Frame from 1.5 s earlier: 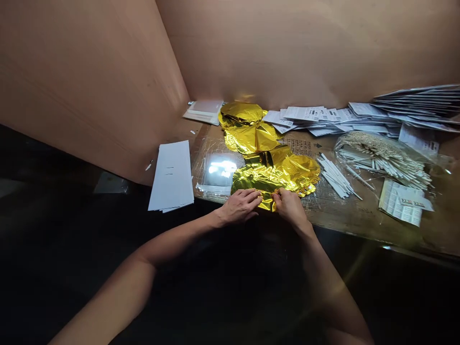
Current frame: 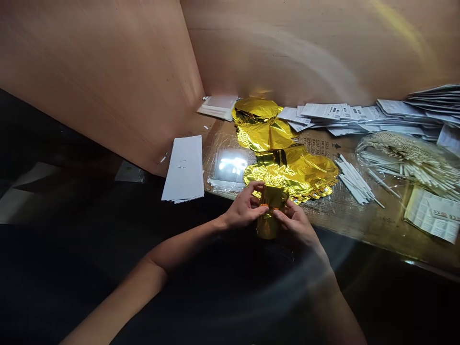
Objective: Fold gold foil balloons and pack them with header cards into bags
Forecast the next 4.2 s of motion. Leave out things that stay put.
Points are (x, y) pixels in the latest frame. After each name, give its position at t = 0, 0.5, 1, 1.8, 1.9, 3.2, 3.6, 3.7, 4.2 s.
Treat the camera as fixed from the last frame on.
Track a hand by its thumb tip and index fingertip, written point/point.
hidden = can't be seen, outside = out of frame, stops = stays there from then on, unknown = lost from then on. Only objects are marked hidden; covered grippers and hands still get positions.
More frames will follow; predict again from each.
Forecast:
gold foil balloon: (271, 206) (264, 215) (263, 208) (234, 188) (237, 185) hidden hidden hidden hidden
white printed header card: (185, 168) (185, 168) (184, 170) (202, 152) (216, 151) (283, 204) (276, 194) stops
left hand: (271, 210)/(270, 191) (260, 221)/(264, 221) (187, 173)/(175, 168) (216, 186)/(226, 175) (232, 188)/(234, 177) (283, 192)/(278, 186) (275, 184)/(277, 183) stops
right hand: (277, 206)/(275, 198) (270, 217)/(268, 217) (267, 220)/(267, 215) (239, 184)/(238, 187) (244, 185)/(243, 189) (319, 187)/(312, 191) (347, 175)/(346, 176) (354, 172)/(352, 175) (303, 177)/(305, 189)

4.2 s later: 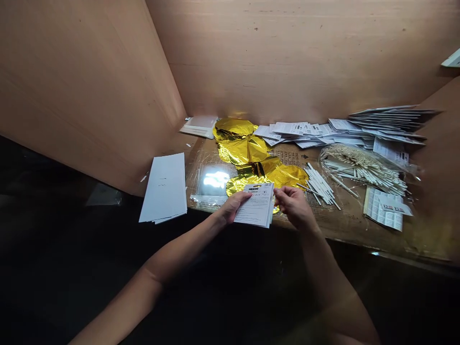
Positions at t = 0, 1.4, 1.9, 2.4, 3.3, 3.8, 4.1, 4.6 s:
white printed header card: (255, 204) (265, 222) (249, 227) (244, 233) (252, 229) (240, 252) (252, 235) (253, 229)
clear plastic bag: (213, 185) (215, 186) (206, 175) (235, 201) (243, 203) (241, 215) (247, 209) (252, 218)
left hand: (252, 193)/(256, 192) (202, 178)/(198, 180) (199, 169)/(197, 173) (240, 190)/(238, 194) (240, 188)/(239, 195) (243, 193)/(240, 198) (241, 196)/(242, 202) (244, 201)/(245, 203)
right hand: (276, 187)/(280, 197) (273, 212)/(272, 212) (260, 213)/(255, 213) (252, 217)/(246, 220) (259, 218)/(254, 222) (246, 231)/(239, 237) (258, 220)/(252, 225) (263, 220)/(263, 231)

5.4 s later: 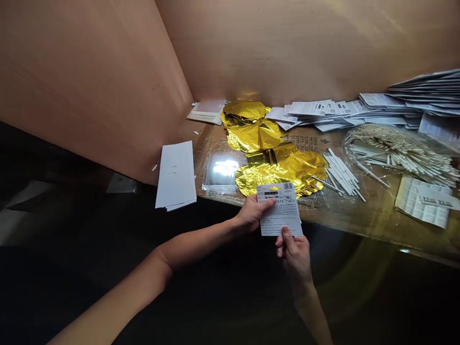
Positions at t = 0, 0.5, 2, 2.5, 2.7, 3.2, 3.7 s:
white printed header card: (279, 209) (290, 206) (282, 183) (277, 185) (278, 191) (275, 192) (317, 100)
clear plastic bag: (279, 209) (290, 208) (281, 186) (277, 186) (278, 192) (275, 192) (317, 100)
left hand: (276, 195)/(277, 195) (287, 219)/(286, 197) (278, 196)/(280, 198) (273, 198)/(277, 202) (269, 206)/(271, 210) (271, 202)/(276, 204) (269, 197)/(267, 195)
right hand: (282, 226)/(278, 242) (291, 223)/(287, 232) (278, 214)/(271, 213) (317, 216)/(303, 217) (295, 231)/(298, 221) (283, 204)/(288, 208) (303, 135)/(307, 140)

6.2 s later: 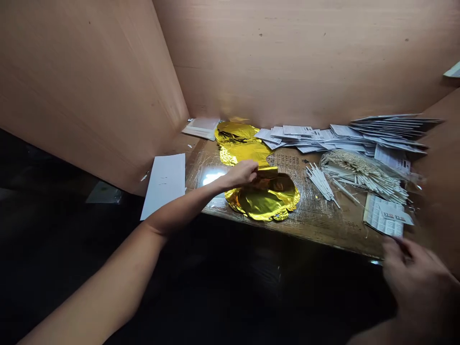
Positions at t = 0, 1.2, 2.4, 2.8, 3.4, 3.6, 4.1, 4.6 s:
gold foil balloon: (264, 187) (265, 200) (245, 214) (249, 235) (244, 220) (238, 220) (199, 230) hidden
left hand: (255, 173)/(256, 174) (257, 203)/(255, 203) (249, 219)/(251, 223) (244, 219)/(247, 223) (244, 222)/(244, 218) (238, 224)/(241, 221) (217, 234)/(223, 220) (158, 191)/(150, 190)
right hand: (382, 232)/(402, 211) (273, 209)/(272, 215) (257, 221)/(261, 228) unknown

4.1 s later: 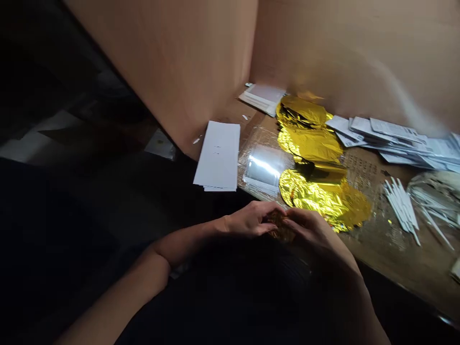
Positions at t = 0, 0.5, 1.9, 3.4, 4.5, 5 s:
white printed header card: (218, 154) (221, 155) (309, 259) (291, 225) (266, 229) (283, 222)
clear plastic bag: (264, 170) (264, 170) (264, 170) (264, 170) (264, 168) (276, 198)
left hand: (279, 228)/(286, 215) (209, 159)/(202, 155) (334, 244)/(317, 230) (301, 207)/(290, 199) (260, 155)/(257, 162) (289, 205)/(283, 193)

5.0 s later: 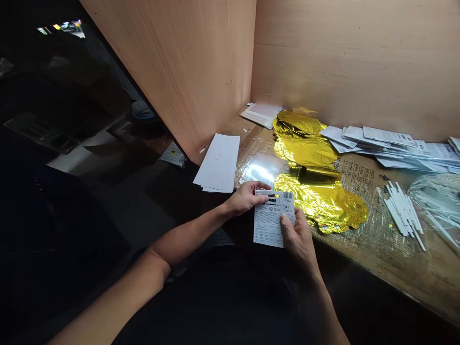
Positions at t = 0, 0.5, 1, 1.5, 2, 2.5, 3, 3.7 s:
white printed header card: (274, 218) (290, 228) (306, 230) (324, 232) (348, 238) (347, 230) (344, 213) (338, 223)
clear plastic bag: (267, 196) (289, 219) (303, 230) (320, 232) (343, 239) (342, 232) (341, 217) (335, 225)
left hand: (274, 198)/(272, 191) (293, 205)/(285, 200) (312, 203)/(305, 202) (334, 237)/(325, 234) (336, 248)/(347, 232) (333, 247)/(344, 239) (330, 224)/(334, 228) (319, 234)/(321, 237)
right hand: (282, 213)/(282, 207) (298, 226)/(304, 214) (313, 241)/(308, 239) (318, 248)/(311, 256) (346, 255)/(336, 267) (347, 256)/(335, 264) (332, 245)/(318, 234) (340, 253)/(339, 252)

